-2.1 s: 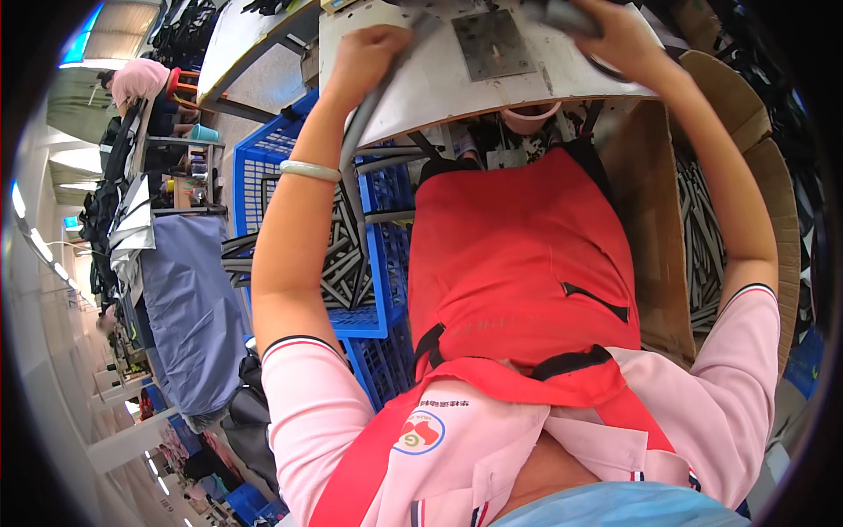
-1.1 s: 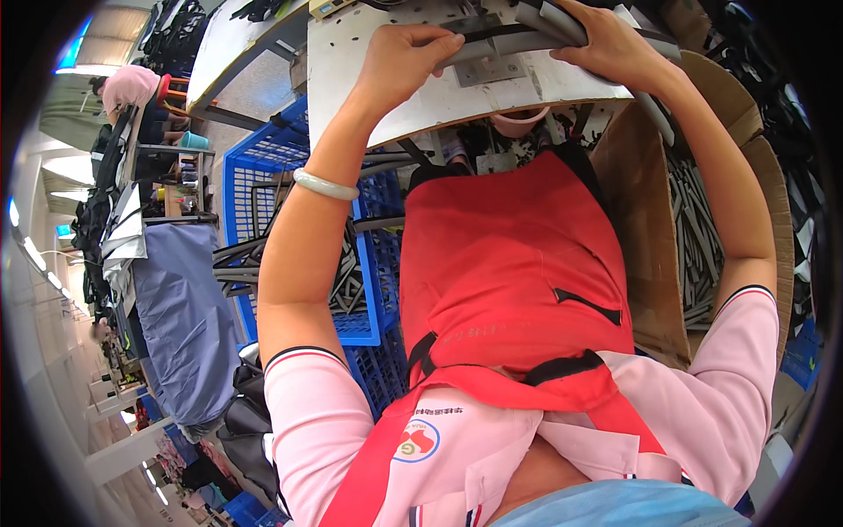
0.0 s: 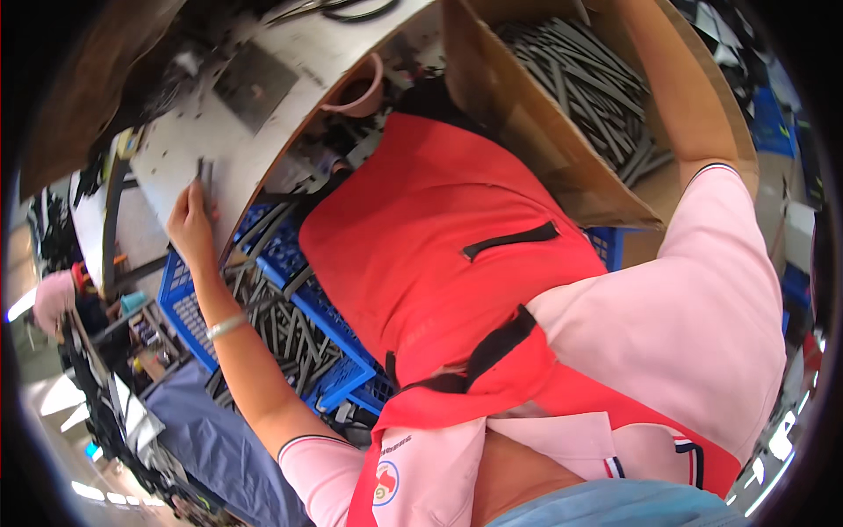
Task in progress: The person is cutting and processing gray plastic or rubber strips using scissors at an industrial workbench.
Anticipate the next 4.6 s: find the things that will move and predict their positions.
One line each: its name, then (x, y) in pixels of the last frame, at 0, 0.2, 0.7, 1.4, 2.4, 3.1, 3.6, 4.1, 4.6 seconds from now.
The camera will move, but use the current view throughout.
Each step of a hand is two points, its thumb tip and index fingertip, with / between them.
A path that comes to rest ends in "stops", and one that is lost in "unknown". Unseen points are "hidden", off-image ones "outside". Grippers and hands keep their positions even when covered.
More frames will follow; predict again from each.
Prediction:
black-handled scissors: (336, 5) (336, 5) (336, 5) (310, 124) outside (231, 52) stops
bundle of gray strips: outside (587, 17) hidden hidden hidden hidden hidden hidden hidden
gray strip: (205, 184) (210, 168) (215, 179) (242, 193) (181, 191) (284, 194) (366, 73) (328, 17) outside
gray strip: hidden hidden hidden hidden hidden hidden (278, 260) (229, 132) (219, 102)
left hand: (192, 181)/(202, 183) (200, 165)/(205, 167) (208, 173)/(214, 178) (229, 165)/(241, 158) (196, 101)/(197, 96) (269, 98)/(273, 97) (289, 176)/(312, 190) (233, 112)/(241, 108) (221, 78)/(229, 76)
right hand: outside (586, 34)/(581, 11) outside (352, 123)/(328, 103) outside (350, 168)/(329, 171) (365, 87)/(341, 70) (321, 36)/(297, 17) (297, 20)/(284, 5)

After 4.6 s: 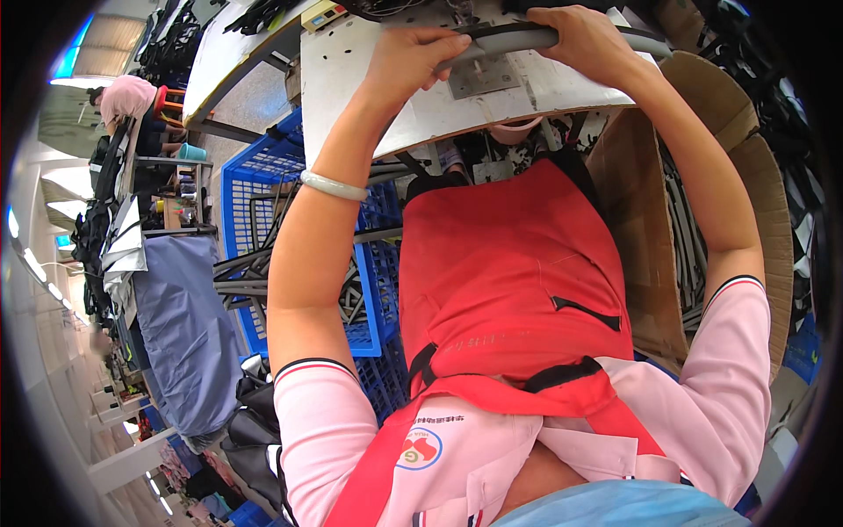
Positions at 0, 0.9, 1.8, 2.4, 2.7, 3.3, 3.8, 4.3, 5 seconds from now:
bundle of gray strips: hidden (529, 153) (581, 33) (563, 17) (563, 31) (519, 165) (575, 60) (575, 25) (587, 29)
gray strip: (448, 55) (503, 136) hidden hidden hidden hidden hidden hidden hidden
gray strip: hidden hidden (441, 60) (391, 82) (388, 104) (481, 156) hidden hidden hidden
gray strip: hidden hidden hidden hidden hidden hidden (440, 104) (435, 60) (396, 90)
left hand: (468, 41)/(466, 42) (534, 81)/(526, 90) (448, 54)/(447, 53) (434, 32)/(440, 40) (435, 40)/(440, 51) (510, 91)/(502, 98) (447, 93)/(448, 98) (445, 49)/(445, 48) (428, 34)/(438, 48)
right hand: (544, 47)/(537, 26) (467, 175)/(462, 167) (563, 60)/(576, 23) (548, 41)/(561, 6) (554, 52)/(561, 17) (477, 177)/(459, 172) (573, 84)/(562, 29) (563, 57)/(564, 7) (568, 48)/(575, 8)

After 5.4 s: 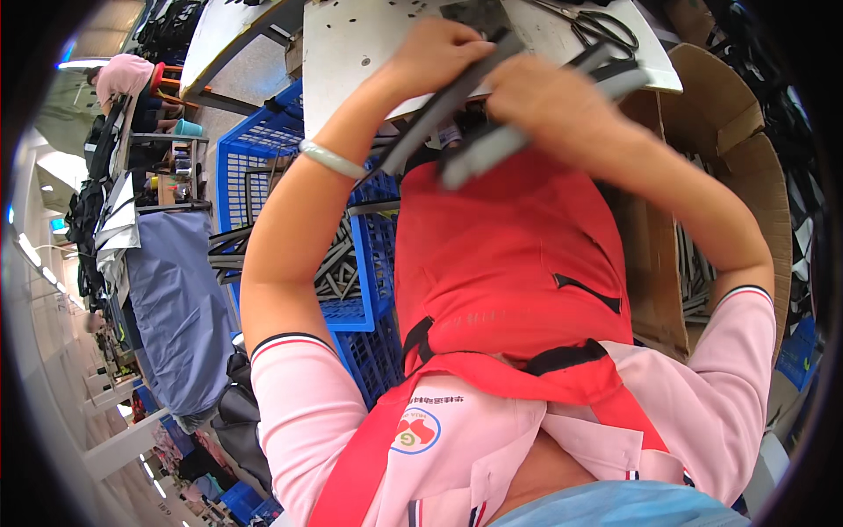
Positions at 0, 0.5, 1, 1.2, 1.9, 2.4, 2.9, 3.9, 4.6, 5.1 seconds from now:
black-handled scissors: (589, 26) (589, 26) (589, 26) (589, 26) (589, 26) (589, 26) (589, 26) (589, 26) (589, 26) (613, 31)
bundle of gray strips: (540, 119) (583, 55) (597, 13) (598, 10) (550, 93) (576, 53) (623, 19) (675, 62) (726, 172) hidden
gray strip: hidden hidden hidden hidden hidden (444, 117) (441, 37) (386, 44) (363, 99) (358, 109)
gray strip: hidden (425, 117) (449, 33) (408, 53) (418, 106) hidden hidden hidden hidden hidden
left hand: (491, 48)/(481, 49) (464, 83)/(464, 98) (460, 23)/(460, 24) (457, 14)/(460, 16) (469, 47)/(465, 48) (463, 102)/(456, 116) (457, 22)/(458, 24) (412, 4)/(421, 9) (394, 58)/(387, 66) (403, 60)/(395, 65)
right hand: (521, 117)/(506, 97) (579, 75)/(569, 20) (581, 38)/outside (578, 35)/outside (544, 96)/(535, 64) (581, 75)/(564, 31) (612, 44)/(607, 19) (626, 20)/(620, 6) (725, 180)/(742, 163) (618, 54)/(612, 33)

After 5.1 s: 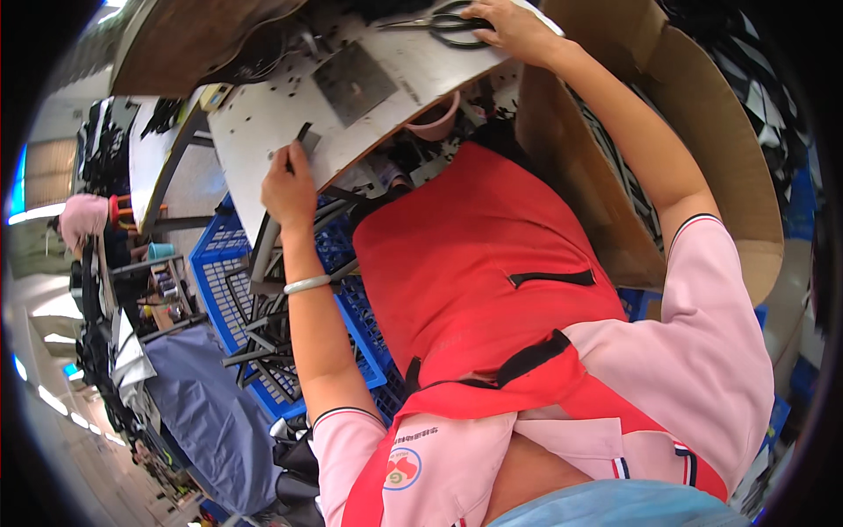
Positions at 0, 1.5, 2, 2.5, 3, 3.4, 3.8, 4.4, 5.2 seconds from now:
black-handled scissors: (443, 22) (396, 71) (418, 31) (416, 34) (382, 72) stops
gray strip: (279, 204) (281, 195) (263, 142) (279, 133) (376, 168) (437, 129) (444, 177) (429, 46) hidden
gray strip: hidden hidden hidden hidden hidden hidden (365, 248) (267, 187) (289, 99)
left hand: (295, 145)/(294, 149) (313, 123)/(317, 119) (289, 80)/(298, 78) (293, 75)/(308, 76) (387, 108)/(397, 107) (391, 194)/(389, 205) (413, 184)/(422, 201) (332, 102)/(331, 100) (280, 72)/(293, 77)
right hand: (482, 33)/(468, 14) (434, 72)/(432, 52) (448, 31)/(448, 20) (451, 30)/(451, 22) (402, 196)/(395, 185) (469, 105)/(469, 122) (436, 183)/(415, 166) (397, 76)/(383, 48) (376, 25)/(368, 4)

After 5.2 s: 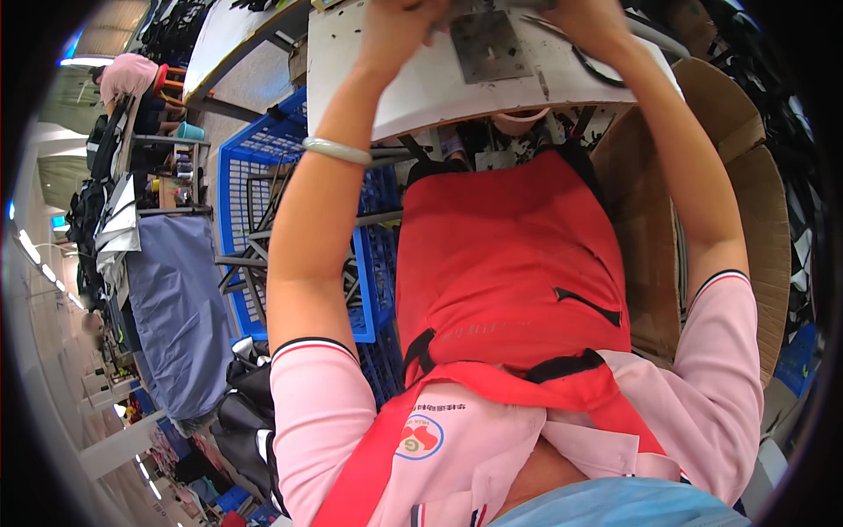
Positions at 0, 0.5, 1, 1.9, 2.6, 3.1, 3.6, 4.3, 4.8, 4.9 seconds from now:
bundle of gray strips: hidden (532, 134) (594, 39) (565, 6) (605, 22) (563, 109) (601, 33) (592, 11) (603, 16) (599, 13)
gray strip: (432, 26) (486, 125) hidden hidden hidden hidden hidden hidden hidden hidden
gray strip: hidden hidden (384, 82) (455, 19) (382, 68) hidden hidden hidden hidden hidden
gray strip: hidden hidden hidden hidden hidden (417, 169) (450, 50) (445, 19) (434, 30) (429, 31)
left hand: outside/(445, 9) (536, 73)/(529, 79) (489, 47)/(484, 46) (478, 3)/(480, 12) (434, 7)/(436, 21) (492, 101)/(485, 119) (463, 41)/(454, 42) (448, 10)/(446, 14) (454, 7)/(447, 27) (443, 7)/(439, 26)
right hand: (554, 12)/outside (488, 154)/(477, 139) (578, 58)/(578, 22) (557, 22)/outside (597, 50)/(598, 16) (536, 116)/(522, 91) (593, 59)/(600, 25) (575, 27)/outside (587, 37)/outside (585, 33)/outside

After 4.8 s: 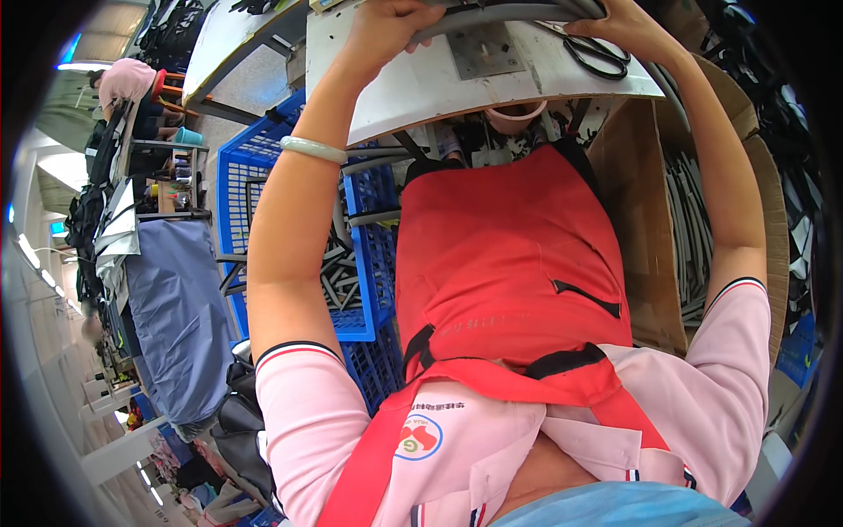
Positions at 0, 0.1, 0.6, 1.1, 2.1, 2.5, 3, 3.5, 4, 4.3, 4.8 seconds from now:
bundle of gray strips: (589, 11) (585, 8) (514, 150) (601, 65) (594, 13) (544, 149) (609, 93) (621, 65) (601, 28) (601, 22) (599, 17)
gray strip: (424, 32) (419, 33) (469, 137) hidden hidden hidden hidden hidden hidden hidden hidden
gray strip: hidden hidden hidden (412, 113) (353, 82) (463, 119) hidden hidden hidden hidden hidden
gray strip: hidden hidden hidden hidden hidden hidden (422, 164) (412, 97) (383, 77) (380, 70) (379, 68)
left hand: (442, 8)/(437, 28) (432, 9)/(429, 28) (522, 72)/(510, 76) (429, 103)/(428, 109) (405, 27)/(408, 34) (476, 86)/(469, 92) (461, 120)/(462, 135) (461, 77)/(456, 87) (433, 28)/(439, 33) (427, 25)/(434, 28) (426, 15)/(433, 19)
right hand: (574, 32)/outside (572, 28)/outside (473, 160)/(463, 148) (594, 82)/(590, 30) (567, 21)/outside (522, 145)/(503, 121) (602, 109)/(587, 57) (602, 79)/(588, 37) (584, 44)/(576, 25) (580, 36)/(583, 25) (583, 29)/(570, 9)

